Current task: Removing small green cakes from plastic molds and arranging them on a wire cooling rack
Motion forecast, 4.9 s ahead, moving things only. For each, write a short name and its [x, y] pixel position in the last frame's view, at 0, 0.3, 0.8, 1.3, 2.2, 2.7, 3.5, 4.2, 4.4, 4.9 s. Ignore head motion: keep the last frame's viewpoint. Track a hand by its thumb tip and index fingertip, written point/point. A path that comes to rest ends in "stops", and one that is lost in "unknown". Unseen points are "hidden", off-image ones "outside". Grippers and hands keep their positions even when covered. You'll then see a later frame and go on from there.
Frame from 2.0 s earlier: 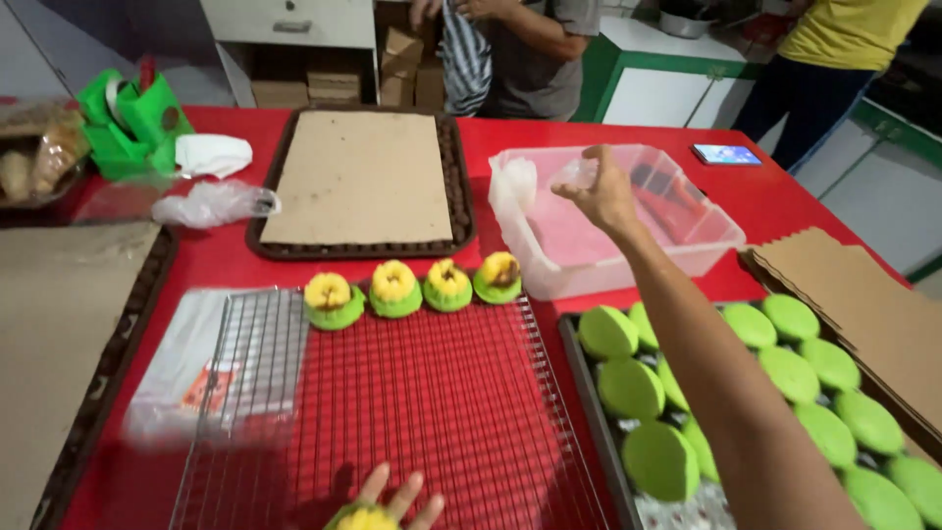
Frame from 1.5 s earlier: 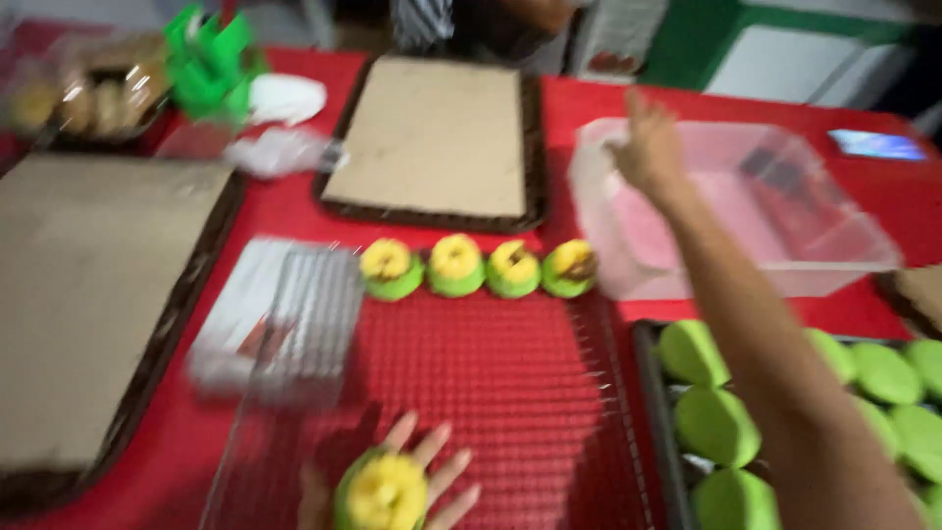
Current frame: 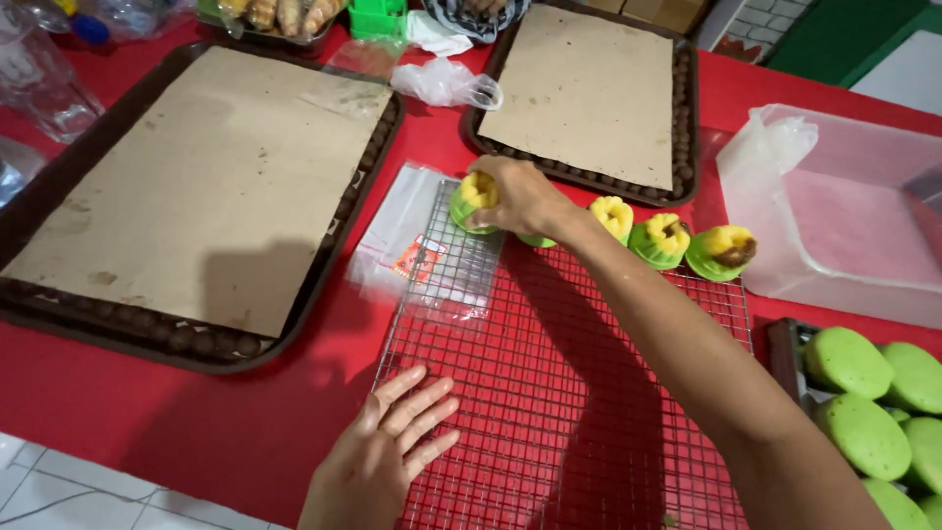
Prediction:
left hand: [370, 397]/[425, 368] [386, 420]/[417, 380] [438, 455]/[473, 427] [544, 481]/[586, 468] [586, 511]/[619, 492] [591, 516]/[627, 502] outside/[633, 514] outside outside outside
right hand: [470, 228]/[471, 175] [465, 206]/[469, 132] [646, 368]/[691, 296] outside outside outside outside outside outside outside

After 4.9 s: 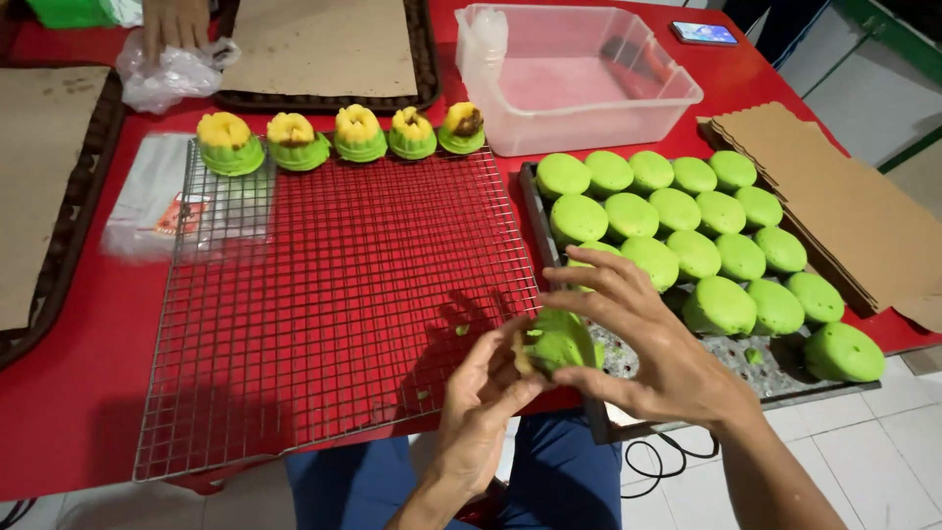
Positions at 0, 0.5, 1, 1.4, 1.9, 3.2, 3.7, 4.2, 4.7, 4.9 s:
green and yellow cake: [561, 344] [515, 332] [529, 360] [532, 369] [532, 376] [533, 394] [569, 404] [568, 379] [576, 369] [578, 355]
clear plastic mold: [530, 350] [494, 342] [505, 364] [510, 370] [507, 376] [494, 389] [530, 392] hidden hidden hidden
left hand: [542, 376]/[529, 319] [512, 366]/[493, 314] [526, 391]/[505, 330] [523, 401]/[510, 339] [521, 403]/[511, 344] [491, 419]/[509, 358] [523, 387]/[554, 364] [518, 378]/[538, 350] [526, 377]/[543, 345] [534, 366]/[551, 336]
right hand: [558, 384]/[539, 306] [517, 365]/[511, 347] [507, 351]/[505, 337] [530, 340]/[522, 336] [521, 358]/[521, 353] [613, 349]/[607, 343] [633, 351]/[598, 327] [644, 355]/[620, 338] [653, 359]/[637, 347] [645, 380]/[627, 371]

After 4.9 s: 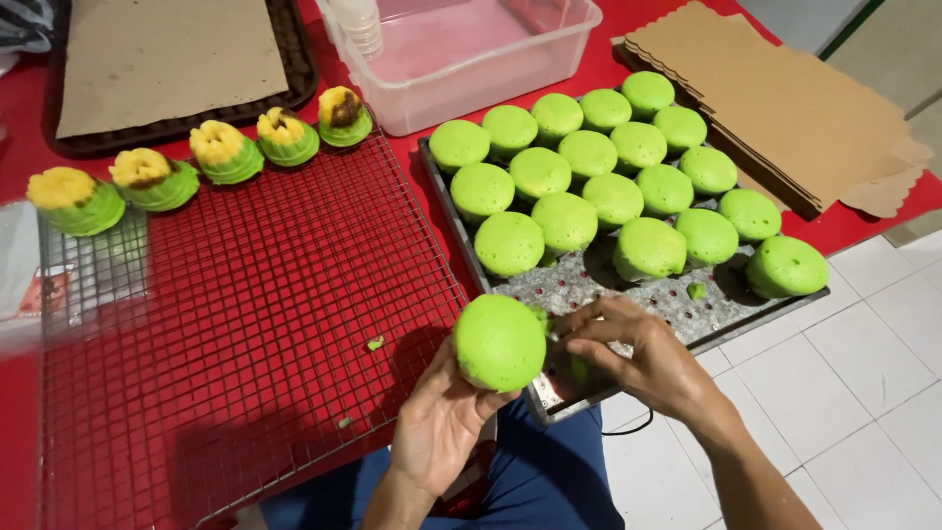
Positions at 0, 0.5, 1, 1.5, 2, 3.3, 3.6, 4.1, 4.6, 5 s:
green and yellow cake: [499, 343] [530, 379] [520, 383] [514, 379] [512, 374] [503, 388] [497, 378] [498, 380] [496, 365] [506, 357]
clear plastic mold: hidden [501, 385] [489, 385] [485, 383] [482, 384] [473, 391] [468, 392] [468, 392] [464, 377] [474, 372]
left hand: [453, 366]/[474, 326] [492, 380]/[504, 341] [482, 384]/[498, 345] [476, 384]/[492, 344] [473, 380]/[486, 343] [479, 426]/[479, 342] [473, 428]/[465, 349] [494, 421]/[456, 355] [501, 401]/[460, 334] [513, 400]/[471, 338]
right hand: [577, 351]/[560, 344] [514, 452]/[493, 349] [507, 446]/[502, 355] [500, 441]/[499, 364] [501, 433]/[503, 369] [500, 440]/[491, 369] [511, 429]/[503, 352] [516, 422]/[497, 357] [497, 417]/[514, 326] [523, 400]/[520, 332]

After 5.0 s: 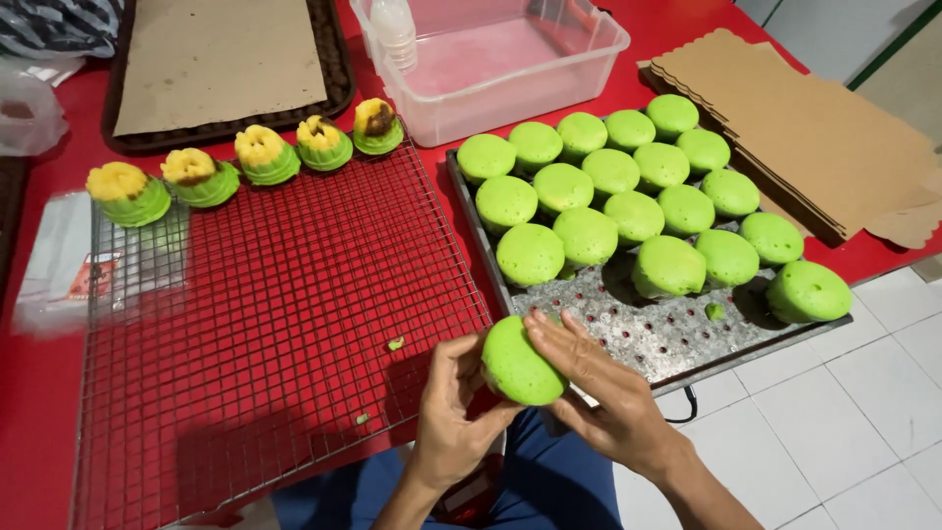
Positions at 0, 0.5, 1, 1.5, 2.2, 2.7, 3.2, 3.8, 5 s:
green and yellow cake: [523, 361] [529, 355] [540, 351] [550, 329] [437, 353] [417, 369] [412, 371] [414, 372] [408, 378]
clear plastic mold: [490, 374] [500, 368] hidden hidden [446, 343] [423, 361] [417, 365] [416, 367] [412, 373]
left hand: [527, 403]/[489, 341] [535, 394]/[496, 337] [548, 395]/[506, 310] [557, 376]/[506, 295] [389, 352]/[437, 315] [369, 347]/[434, 327] [361, 353]/[418, 321] [352, 346]/[415, 310] [352, 347]/[407, 305]
right hand: [539, 403]/[539, 336] [537, 395]/[526, 343] [554, 406]/[552, 307] [580, 330]/[524, 313] [428, 385]/[435, 302] [408, 417]/[394, 321] [393, 408]/[384, 320] [393, 407]/[395, 310] [382, 417]/[384, 316]

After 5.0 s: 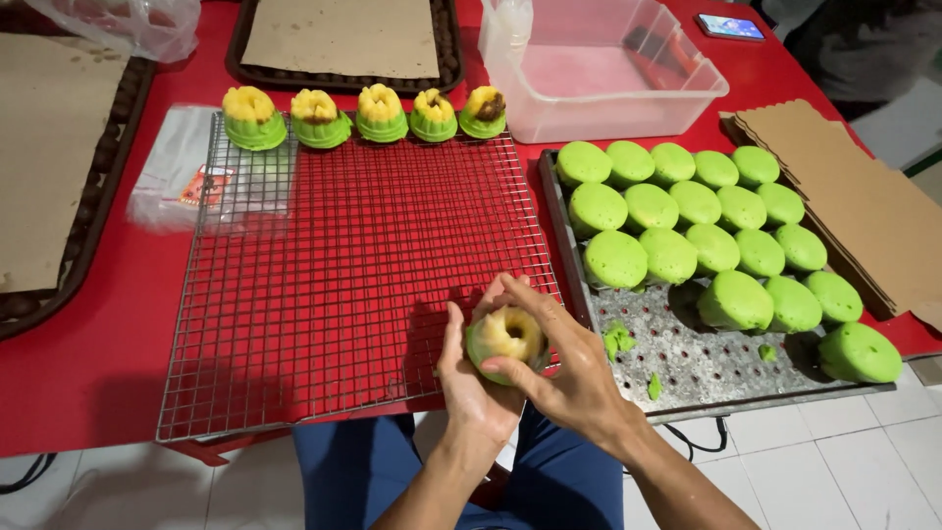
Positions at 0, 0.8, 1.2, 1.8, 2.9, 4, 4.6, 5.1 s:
clear plastic mold: [509, 337] [511, 333] [519, 325] [503, 331] [516, 340] [534, 334] [575, 290] [698, 315]
right hand: [486, 369]/[509, 277] [487, 372]/[520, 272] [496, 363]/[520, 278] [484, 366]/[522, 264] [510, 401]/[485, 298] [518, 375]/[519, 300] [586, 304]/[581, 250] [695, 323]/[703, 281]

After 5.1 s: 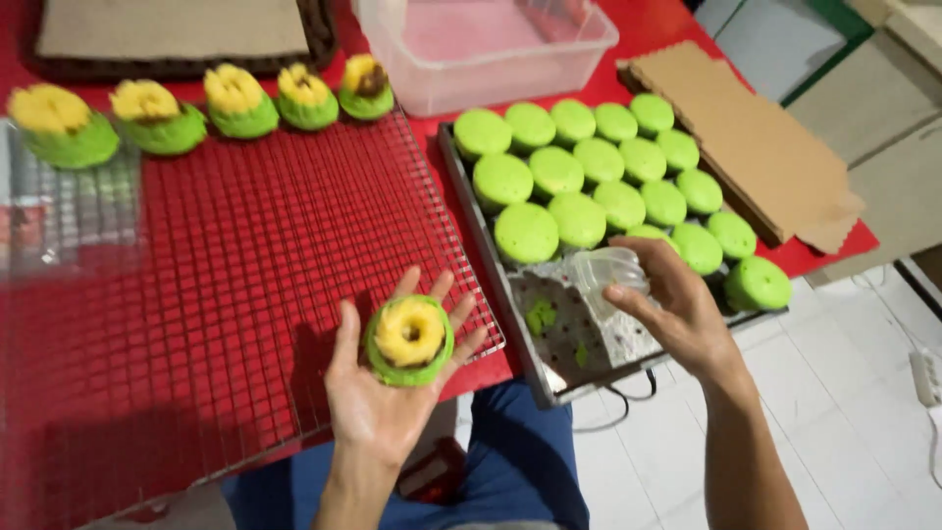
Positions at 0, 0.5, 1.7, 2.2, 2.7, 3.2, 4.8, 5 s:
green and yellow cake: [409, 340] [327, 328] [290, 267] [341, 187] [385, 129] [383, 133] [380, 119] [380, 119]
clear plastic mold: [609, 280] [511, 57] [405, 35] stops
left hand: [344, 303]/[417, 271] [253, 299]/[325, 256] [197, 253]/[303, 218] [215, 174]/[315, 168] [269, 215]/[315, 193] [230, 288]/[270, 255] unknown
right hand: [607, 290]/[611, 244] [501, 82]/[522, 15] [303, 306]/[214, 216] [341, 216]/[312, 144] [376, 152]/[374, 96] [378, 158]/[375, 91] [718, 285]/[797, 229] [722, 287]/[791, 233]

